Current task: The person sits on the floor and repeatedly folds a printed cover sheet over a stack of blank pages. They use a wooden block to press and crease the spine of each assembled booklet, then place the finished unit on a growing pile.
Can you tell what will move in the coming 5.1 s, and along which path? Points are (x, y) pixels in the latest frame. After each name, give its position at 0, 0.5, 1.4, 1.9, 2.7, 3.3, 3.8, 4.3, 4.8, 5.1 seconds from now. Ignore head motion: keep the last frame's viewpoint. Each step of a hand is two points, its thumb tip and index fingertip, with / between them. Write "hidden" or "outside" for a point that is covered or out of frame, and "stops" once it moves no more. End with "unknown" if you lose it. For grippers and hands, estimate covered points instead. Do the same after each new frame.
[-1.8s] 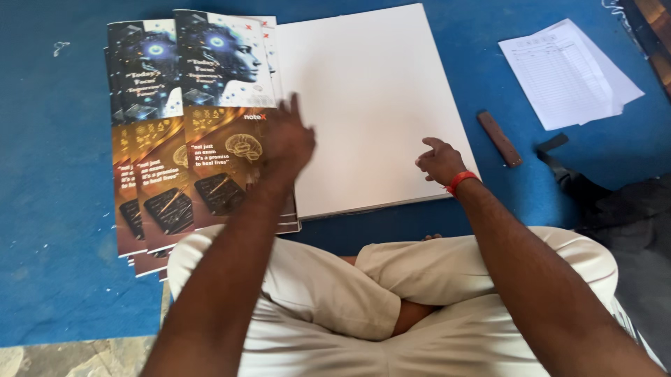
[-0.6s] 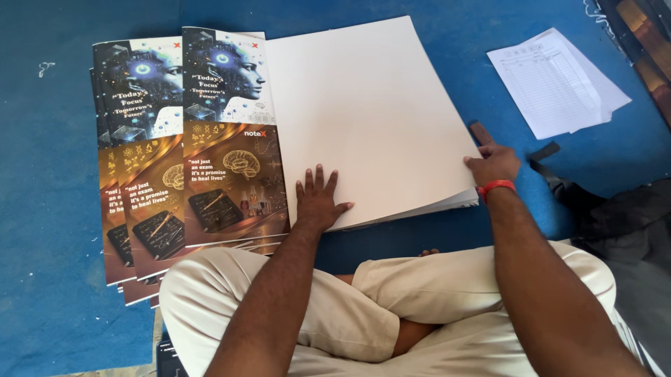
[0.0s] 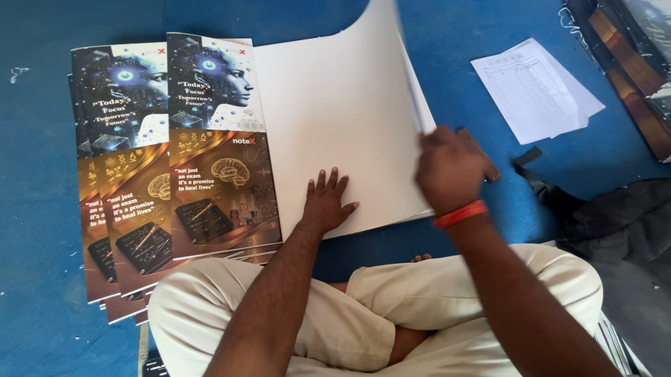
printed booklet cover sheet: (346, 126) (367, 125) (347, 110) (344, 109) (339, 118) (340, 123) stops
left hand: (356, 205)/(343, 177) (335, 150)/(325, 147) (354, 143)/(338, 120) (340, 144)/(328, 128) (314, 140)/(293, 133) (313, 140)/(292, 135) (314, 145)/(296, 138) (334, 126)/(329, 118) (333, 138)/(327, 126) (333, 138)/(326, 126)
right hand: (428, 145)/(423, 140) (364, 178)/(368, 180) (330, 213)/(336, 206) (337, 116)/(347, 74) (326, 133)/(335, 94) (325, 135)/(335, 99) (325, 137)/(334, 101) (336, 128)/(333, 104) (380, 121)/(382, 100) (461, 139)/(458, 119)

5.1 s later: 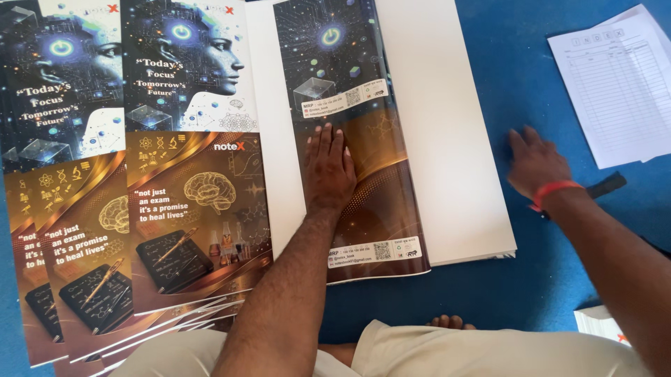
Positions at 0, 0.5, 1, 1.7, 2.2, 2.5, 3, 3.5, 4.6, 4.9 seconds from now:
brown wooden block: (533, 176) (543, 187) (466, 113) (398, 106) (402, 119) (410, 130) (419, 146) (423, 157) (429, 186) (433, 197)
right hand: (511, 158)/(511, 130) (523, 172)/(556, 169) (460, 116)/(455, 109) (375, 123)/(368, 111) (376, 136)/(375, 123) (389, 143)/(381, 128) (406, 161)/(390, 145) (405, 170)/(394, 154) (409, 196)/(399, 178) (414, 206)/(403, 190)

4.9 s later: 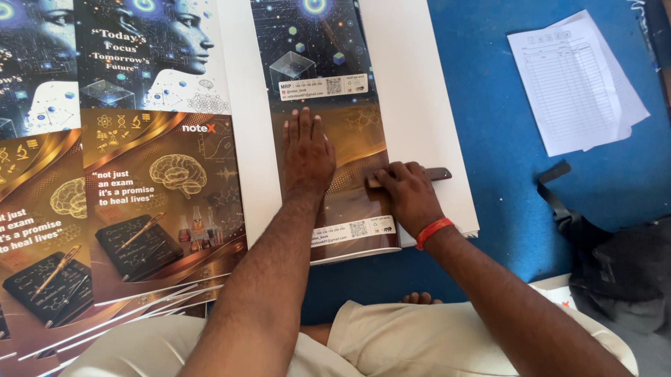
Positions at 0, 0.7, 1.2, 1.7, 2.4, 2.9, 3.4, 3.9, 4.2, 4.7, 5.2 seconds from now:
printed booklet cover sheet: (327, 113) (326, 111) (325, 111) (324, 113) (309, 133) (304, 132) stops
brown wooden block: (409, 177) (413, 206) (413, 233) (411, 256) (385, 169) (377, 136) (376, 121) (373, 111) (371, 101) (369, 89) (367, 78)
left hand: (324, 137)/(314, 118) (323, 136)/(314, 112) (330, 137)/(311, 111) (331, 143)/(314, 113) (309, 174)/(296, 142) (307, 173)/(294, 142) unknown
right hand: (389, 189)/(378, 173) (386, 231)/(378, 203) (398, 241)/(377, 231) (394, 264)/(377, 255) (362, 225)/(367, 181) (357, 212)/(360, 143) (346, 169)/(360, 118) (347, 168)/(356, 111) (346, 168)/(353, 100) (342, 157)/(352, 87) (337, 144)/(351, 74)

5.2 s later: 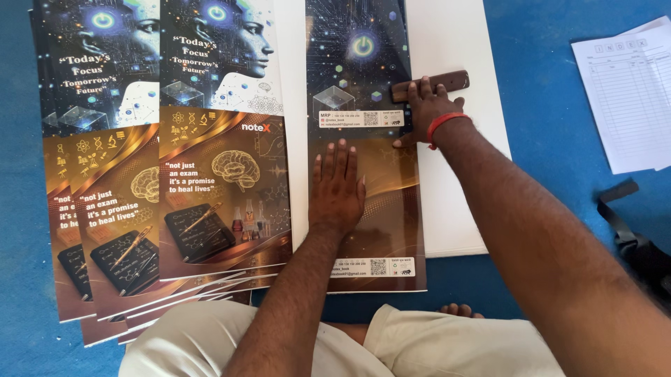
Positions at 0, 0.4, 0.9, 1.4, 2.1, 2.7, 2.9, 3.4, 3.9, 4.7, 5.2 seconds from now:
brown wooden block: (430, 86) (428, 79) (428, 67) (428, 61) (424, 47) (423, 34) (422, 27) (424, 9) (431, 2) (486, 31) (545, 111)
right hand: (395, 151)/(413, 82) (394, 145)/(412, 76) (389, 134)/(408, 65) (388, 132)/(408, 61) (385, 121)/(405, 46) (382, 88)/(402, 34) (383, 74)/(403, 26) (387, 55)/(406, 9) (419, 35)/outside (475, 52)/(475, 25) (533, 123)/(538, 99)

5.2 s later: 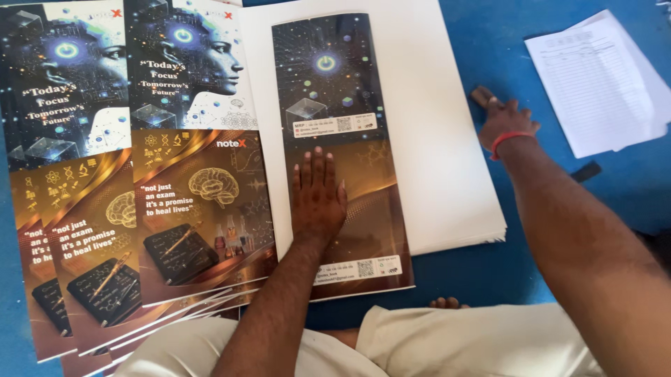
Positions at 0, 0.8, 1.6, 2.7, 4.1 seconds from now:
printed booklet cover sheet: (338, 149) (338, 149) (335, 142) (369, 140) (396, 116)
brown wooden block: (495, 107) (518, 167) (531, 162) stops
left hand: (341, 185)/(327, 153) (349, 190)/(338, 161) (362, 218)/(345, 205) (344, 187)/(350, 175) (348, 208)/(349, 211)
right hand: (491, 119)/(493, 97) (505, 183)/(510, 151) (385, 226)/(396, 204) (392, 231)/(390, 212) (438, 206)/(449, 176)

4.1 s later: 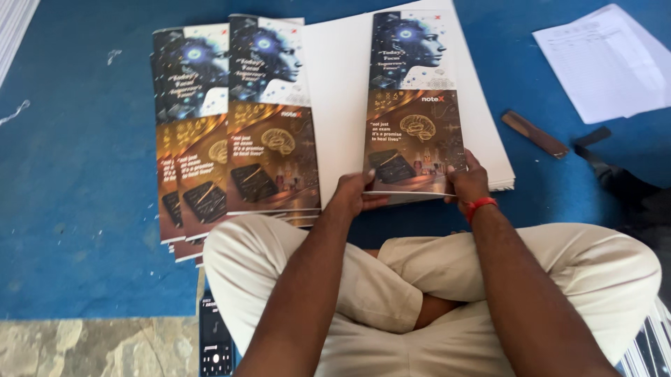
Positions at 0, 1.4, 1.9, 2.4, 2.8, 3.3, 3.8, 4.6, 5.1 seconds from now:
printed booklet cover sheet: (414, 105) (402, 100) (398, 77) (238, 96) (206, 124) stops
printed booklet cover sheet: (341, 105) (341, 105) (341, 105) (341, 105) (341, 105) (341, 105) (341, 105) (373, 105) (345, 82)
left hand: (372, 172)/(374, 177) (352, 168)/(354, 169) (367, 187)/(355, 163) (367, 186)/(351, 165) (367, 194)/(353, 173) (375, 192)/(330, 163) (372, 194)/(330, 168) (370, 191)/(333, 167) (383, 186)/(366, 164)
right hand: (446, 170)/(457, 148) (442, 171)/(447, 151) (443, 149)/(445, 128) (292, 150)/(293, 140) (324, 175)/(321, 173) (474, 175)/(488, 156) (475, 173)/(485, 165) (497, 145)/(512, 139) (479, 108)/(478, 98)

